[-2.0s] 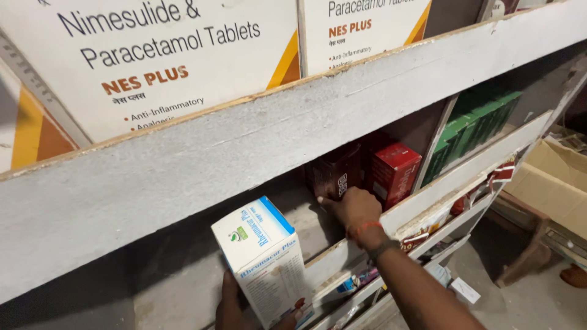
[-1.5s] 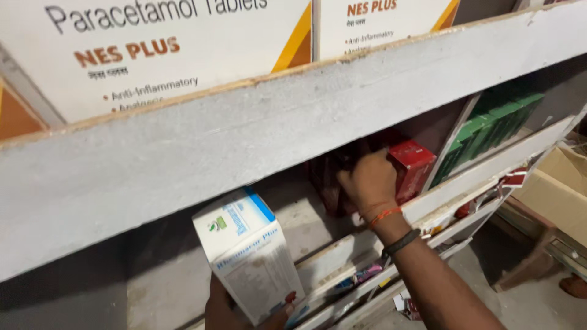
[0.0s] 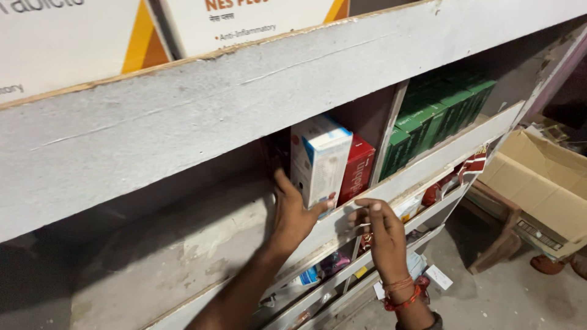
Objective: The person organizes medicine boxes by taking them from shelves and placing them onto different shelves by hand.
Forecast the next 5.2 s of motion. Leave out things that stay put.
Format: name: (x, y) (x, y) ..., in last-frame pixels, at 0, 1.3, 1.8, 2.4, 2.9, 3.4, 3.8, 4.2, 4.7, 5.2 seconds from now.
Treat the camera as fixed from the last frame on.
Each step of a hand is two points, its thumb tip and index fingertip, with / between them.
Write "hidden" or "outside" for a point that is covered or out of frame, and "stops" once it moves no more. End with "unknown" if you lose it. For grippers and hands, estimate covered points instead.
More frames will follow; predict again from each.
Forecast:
white and blue Rheumacur Plus box: (319, 163) (368, 123) stops
left hand: (333, 202)/(282, 166) outside unknown
right hand: (377, 203)/(358, 201) outside unknown

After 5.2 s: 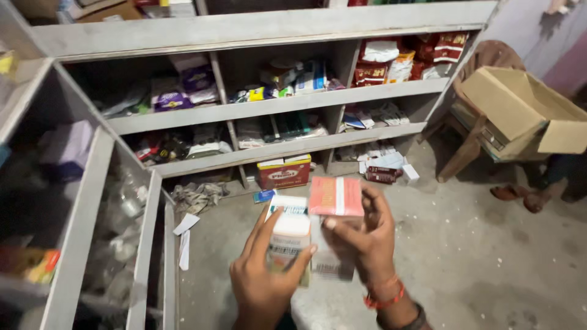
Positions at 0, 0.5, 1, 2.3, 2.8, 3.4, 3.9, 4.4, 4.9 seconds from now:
white Furglow box: (288, 237) (299, 115) outside hidden hidden hidden hidden hidden hidden
pink Utricare box with a woman's face: (334, 225) (328, 74) outside outside outside outside stops
left hand: (310, 243)/(276, 204) (309, 110)/(291, 69) outside outside (313, 30)/(306, 26) (305, 25)/(291, 27) (267, 82)/(260, 77) (249, 221)/(237, 222) outside
right hand: (330, 221)/(351, 183) (329, 91)/(349, 71) outside outside (330, 8)/outside (332, 17)/outside (284, 58)/(277, 57) (233, 171)/(232, 190) outside

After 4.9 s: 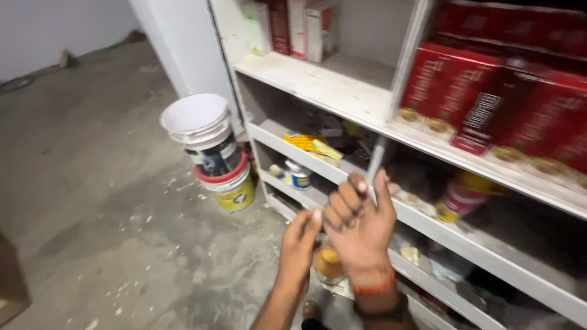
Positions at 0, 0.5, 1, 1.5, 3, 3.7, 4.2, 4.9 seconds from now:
green and white Platoziv box: (258, 29) (258, 29) outside (279, 4) outside hidden hidden hidden
white and red Multivitamin box: (318, 33) (318, 33) (353, 11) (361, 19) outside hidden hidden hidden
left hand: (317, 209)/(327, 209) (254, 84)/(260, 78) outside outside outside unknown
right hand: (385, 172)/(362, 190) (322, 39)/(310, 45) outside (336, 5)/outside outside unknown

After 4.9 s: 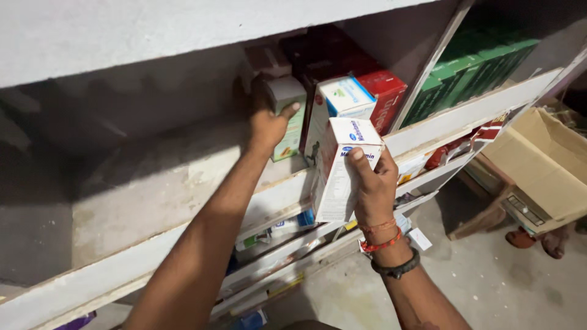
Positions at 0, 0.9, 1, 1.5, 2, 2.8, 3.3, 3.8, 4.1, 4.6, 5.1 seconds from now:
green and white Platoziv box: (286, 117) (287, 101) stops
white and red Multivitamin box: (343, 171) (326, 159) (316, 156) (289, 116) (311, 130) hidden hidden hidden hidden hidden hidden
left hand: (300, 101)/(261, 69) (328, 203)/(290, 135) (328, 196)/(285, 128) (300, 137)/(266, 111) (314, 158)/(280, 127) outside unknown
right hand: (358, 150)/(357, 135) (360, 127)/(347, 115) (344, 123)/(334, 114) (363, 125)/(343, 117) (372, 156)/(350, 165) outside unknown

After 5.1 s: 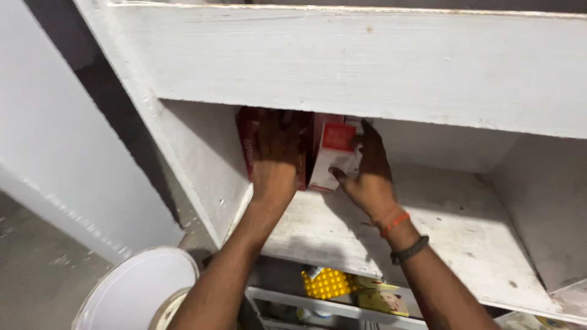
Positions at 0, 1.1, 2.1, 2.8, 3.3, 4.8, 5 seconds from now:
maroon Hemo Forte box: (289, 149) (378, 249) outside hidden hidden hidden hidden
red and white Hemoplus box: (334, 156) (539, 289) hidden hidden hidden hidden hidden
left hand: (297, 147)/(297, 115) (404, 284)/(359, 209) outside unknown
right hand: (331, 173)/(356, 128) (500, 308)/(519, 290) unknown

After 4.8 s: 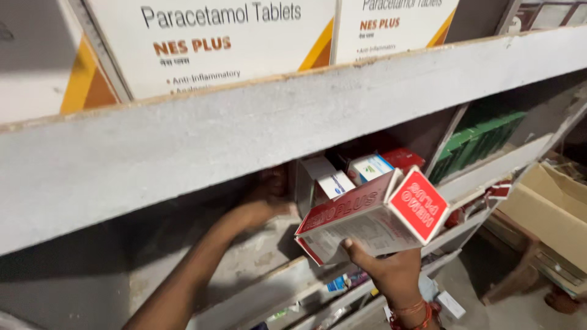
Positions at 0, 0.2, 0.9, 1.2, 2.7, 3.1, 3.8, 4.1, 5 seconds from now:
red and white Hemoplus box: (371, 218) (331, 197) (279, 183) (278, 185) hidden hidden hidden hidden hidden
left hand: (292, 223)/(283, 178) (305, 255)/(304, 189) (283, 216)/(270, 204) (282, 211)/(270, 199) unknown
right hand: (349, 243)/(362, 228) (316, 229)/(325, 201) (335, 235)/(347, 205) (338, 260)/(357, 225) unknown

